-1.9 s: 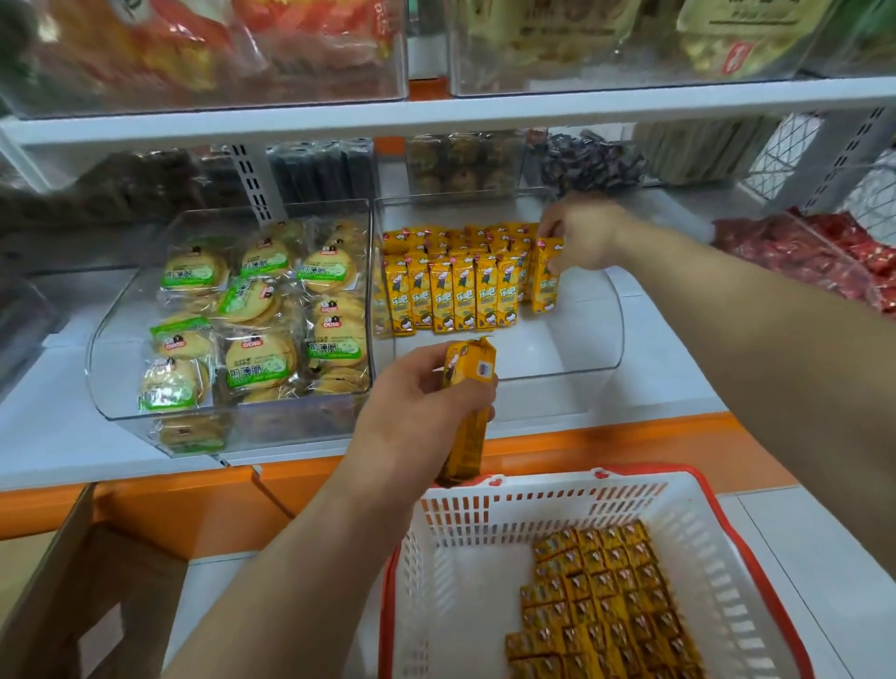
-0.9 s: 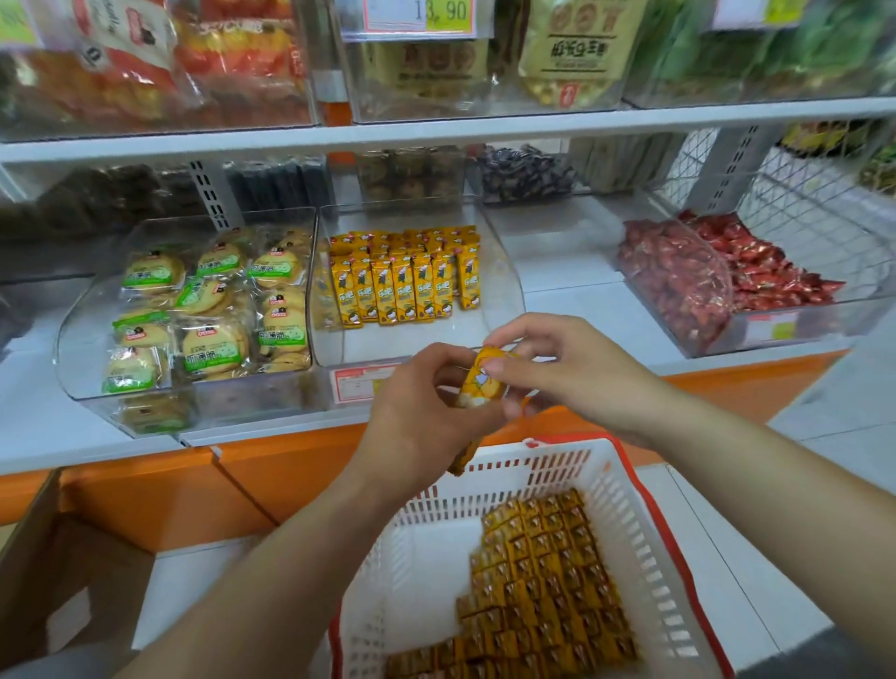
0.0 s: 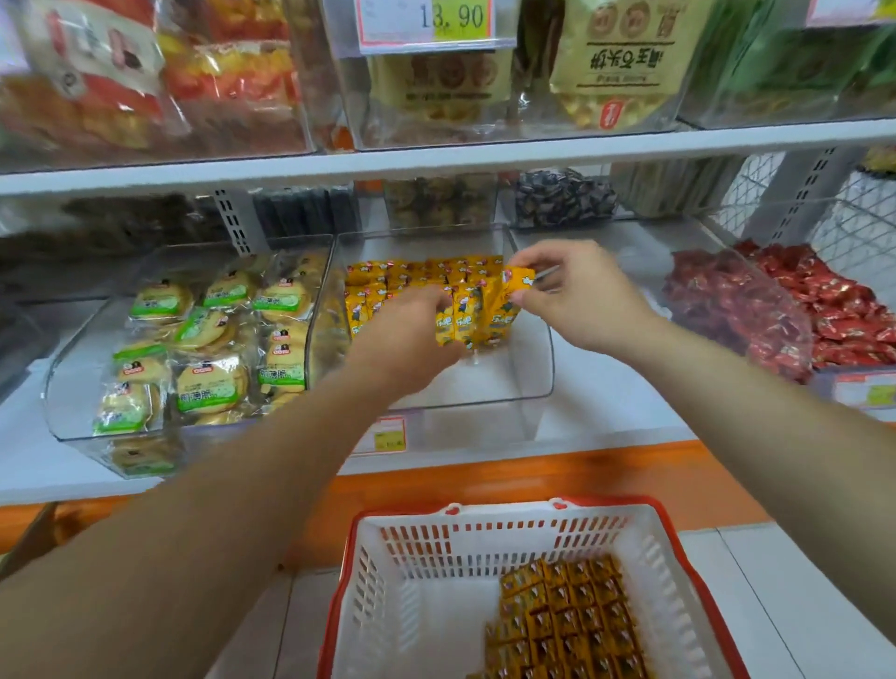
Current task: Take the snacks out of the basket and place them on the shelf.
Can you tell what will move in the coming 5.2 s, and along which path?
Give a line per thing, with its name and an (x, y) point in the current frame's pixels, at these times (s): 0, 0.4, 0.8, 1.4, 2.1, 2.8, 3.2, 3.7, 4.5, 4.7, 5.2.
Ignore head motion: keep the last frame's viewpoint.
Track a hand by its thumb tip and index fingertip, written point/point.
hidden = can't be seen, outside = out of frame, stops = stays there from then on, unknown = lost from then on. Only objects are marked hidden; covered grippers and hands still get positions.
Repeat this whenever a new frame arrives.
yellow snack packet: (503, 305) (484, 294) (485, 292) (477, 311) stops
yellow snack packet: hidden hidden hidden hidden hidden (509, 613) (504, 629) (502, 625) (506, 610) (509, 604) (533, 585)
yellow snack packet: hidden hidden hidden hidden hidden (504, 630) (507, 651) (505, 645) (504, 634) (507, 628) (543, 635)
yellow snack packet: hidden hidden hidden hidden hidden hidden hidden (500, 667) (468, 666) (459, 640) (461, 563)
yellow snack packet: hidden hidden hidden hidden hidden hidden hidden outside outside outside (455, 628)
left hand: (464, 343)/(449, 297) (471, 328)/(460, 275) (458, 317)/(450, 281) (458, 321)/(446, 279) (487, 554)/(486, 520) (503, 668)/(468, 632) outside/(494, 660) outside/(504, 648) outside/(474, 663) (478, 655)/(467, 635) (474, 586)/(468, 547)
right hand: (510, 296)/(506, 269) (489, 277)/(473, 256) (485, 278)/(477, 254) (469, 291)/(471, 276) (546, 496)/(550, 485) (518, 651)/(519, 596) (522, 675)/(506, 606) (516, 663)/(502, 604) (513, 642)/(508, 593) (514, 639)/(508, 590) (562, 608)/(536, 550)

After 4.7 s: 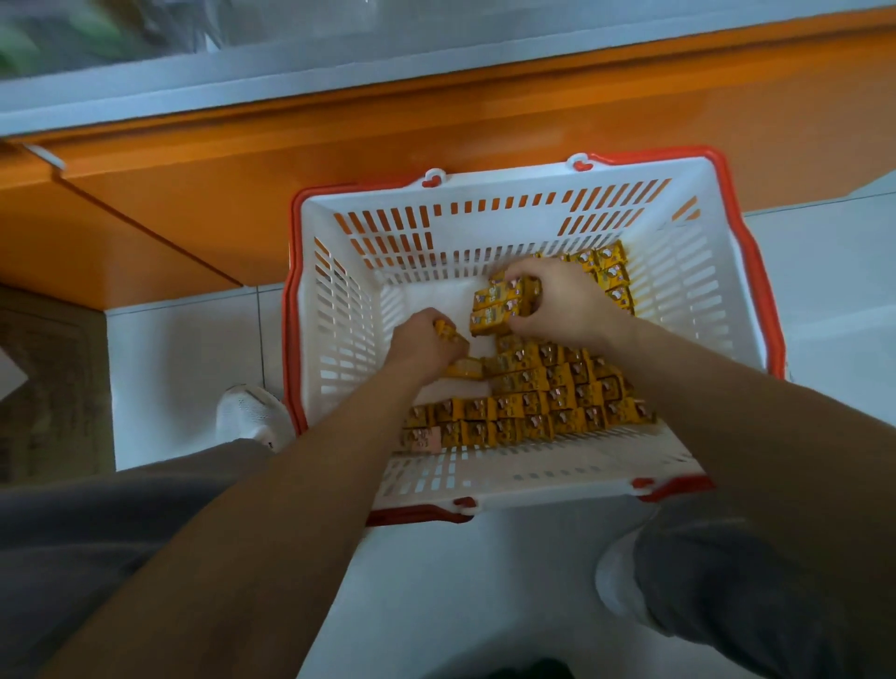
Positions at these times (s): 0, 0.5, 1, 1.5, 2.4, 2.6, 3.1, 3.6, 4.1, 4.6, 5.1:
yellow snack packet: (503, 294) (584, 198) outside outside hidden outside outside outside stops
yellow snack packet: (500, 316) (596, 272) outside outside outside outside outside outside hidden outside outside
yellow snack packet: (447, 333) (449, 201) outside outside hidden hidden hidden hidden hidden outside outside
yellow snack packet: (463, 368) (444, 290) (436, 53) outside hidden hidden outside outside outside outside outside
left hand: (467, 344)/(455, 328) (473, 228)/(460, 181) outside outside unknown
right hand: (508, 326)/(502, 281) (641, 224)/(595, 142) unknown

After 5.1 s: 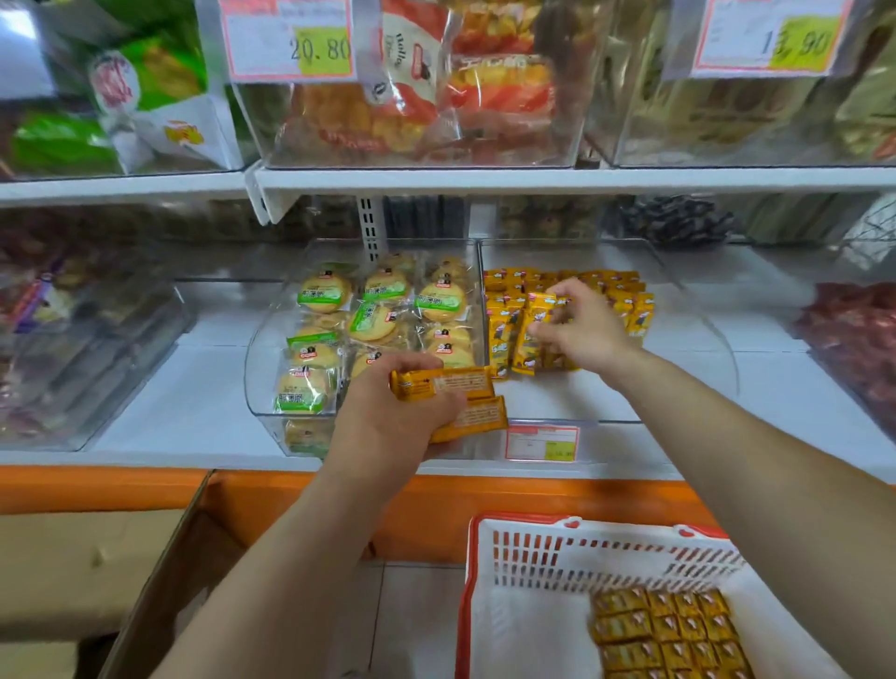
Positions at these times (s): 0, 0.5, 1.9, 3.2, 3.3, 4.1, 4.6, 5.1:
yellow snack packet: (533, 335) (519, 341) stops
yellow snack packet: (445, 382) (454, 381) (739, 454) (594, 339) (570, 335) (539, 346) stops
yellow snack packet: (466, 419) (475, 415) (666, 476) (469, 391) (480, 397) (538, 414) (605, 429) (610, 355)
left hand: (464, 388)/(447, 358) (472, 385)/(450, 356) (657, 391)/(680, 484) (497, 361)/(484, 346) (510, 378)/(517, 362) (546, 440)/(537, 401) (637, 432)/(605, 393) (549, 386)/(510, 347)
right hand: (526, 330)/(541, 298) (528, 333)/(540, 305) (723, 470)/(724, 475) (591, 343)/(602, 307) (572, 335)/(572, 300) (595, 393)/(579, 370) (661, 429)/(660, 425) (606, 350)/(621, 318)

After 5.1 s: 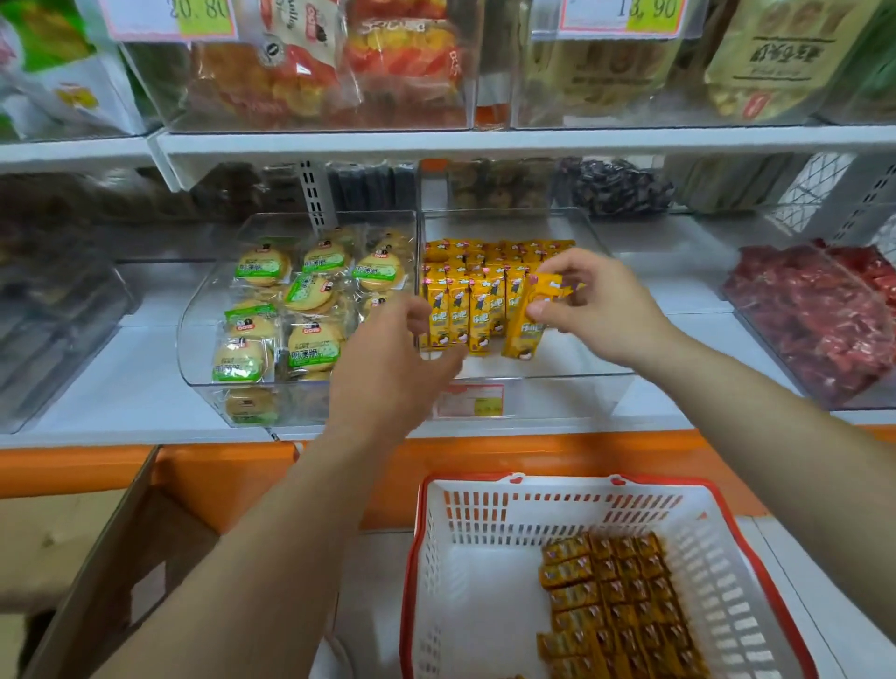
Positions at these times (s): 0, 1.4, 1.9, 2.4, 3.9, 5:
yellow snack packet: (531, 315) (500, 317) stops
yellow snack packet: hidden (565, 645) (565, 645) (562, 644) (556, 598) (662, 450)
left hand: (467, 344)/(432, 309) (539, 584)/(525, 566) outside/(530, 663) outside/(544, 673) (535, 616)/(529, 606) (630, 481)/(581, 439)
right hand: (523, 310)/(535, 279) (618, 588)/(621, 576) (568, 664)/(558, 616) outside/(555, 622) (558, 589)/(561, 587) (659, 489)/(637, 458)

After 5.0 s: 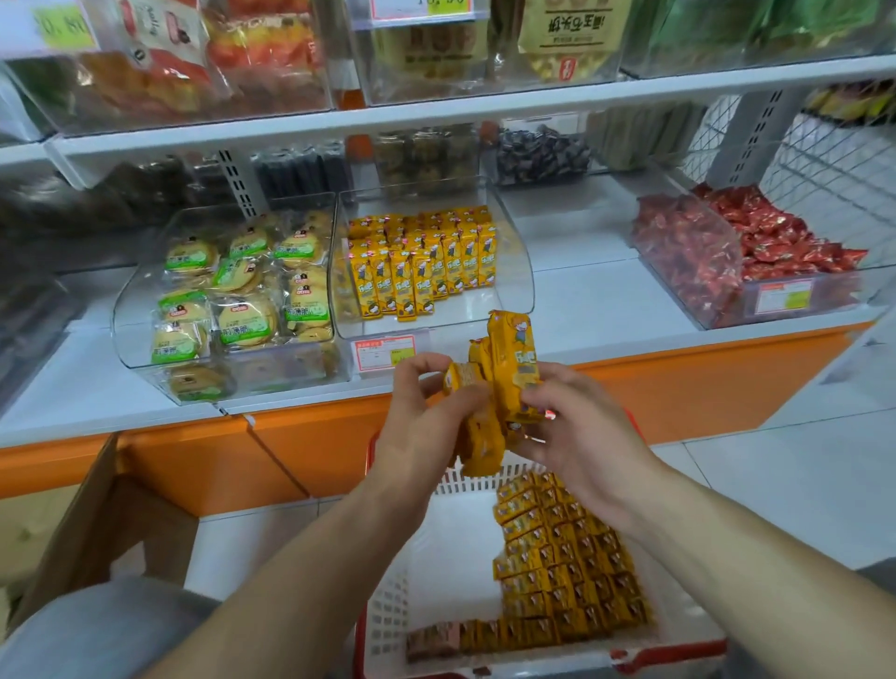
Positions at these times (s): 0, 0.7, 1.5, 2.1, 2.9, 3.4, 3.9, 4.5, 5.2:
yellow snack packet: (514, 361) (512, 362) (510, 358) (425, 267) (435, 276) stops
yellow snack packet: (486, 371) (484, 385) (460, 383) (333, 319) (339, 331) (423, 331) (471, 308) (459, 264) (456, 275)
yellow snack packet: (483, 437) (479, 423) (448, 429) (334, 370) (345, 364) (419, 383) (416, 354) (382, 339) (410, 344)
yellow snack packet: (465, 406) (453, 382) (423, 369) (292, 307) (298, 323) (384, 330) (375, 332) (331, 314) (359, 322)
left hand: (488, 388)/(458, 365) (485, 364)/(468, 356) (477, 358)/(455, 350) (346, 295)/(333, 291) (345, 305)/(327, 300) (439, 301)/(436, 316) (413, 319)/(408, 313) (369, 298)/(366, 296) (399, 311)/(391, 305)
right hand: (515, 393)/(497, 371) (517, 374)/(498, 376) (503, 381)/(501, 355) (419, 292)/(420, 224) (441, 269)/(453, 247) (419, 356)/(430, 265) (474, 305)/(491, 265) (463, 266)/(455, 233) (445, 275)/(445, 251)

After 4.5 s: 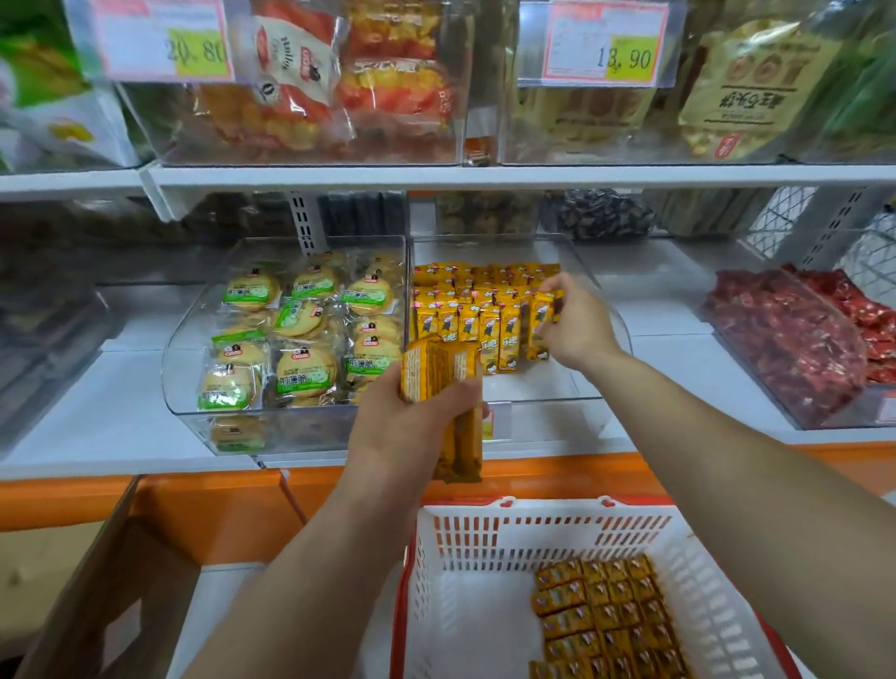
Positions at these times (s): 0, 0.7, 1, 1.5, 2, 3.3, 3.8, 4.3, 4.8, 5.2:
yellow snack packet: (463, 412) (490, 418) (536, 436) (576, 430) (566, 438) (561, 330) (561, 330) (561, 330) (561, 330) hidden
yellow snack packet: (426, 388) (451, 397) (505, 426) (533, 464) (522, 452) (513, 432) (587, 440) (599, 427) (619, 383) (575, 318)
left hand: (474, 374)/(467, 369) (502, 390)/(487, 379) (570, 422)/(546, 403) (586, 451)/(568, 431) (582, 451)/(556, 432) (533, 432)/(527, 387) (616, 472)/(604, 409) (601, 444)/(587, 416) (568, 356)/(553, 339) (540, 325)/(535, 289)
right hand: (542, 330)/(538, 294) (539, 345)/(539, 318) (570, 402)/(559, 383) (633, 411)/(603, 376) (602, 416)/(591, 379) (575, 310)/(572, 286) (594, 405)/(590, 399) (640, 408)/(627, 372) (636, 372)/(634, 334) (588, 310)/(570, 285)

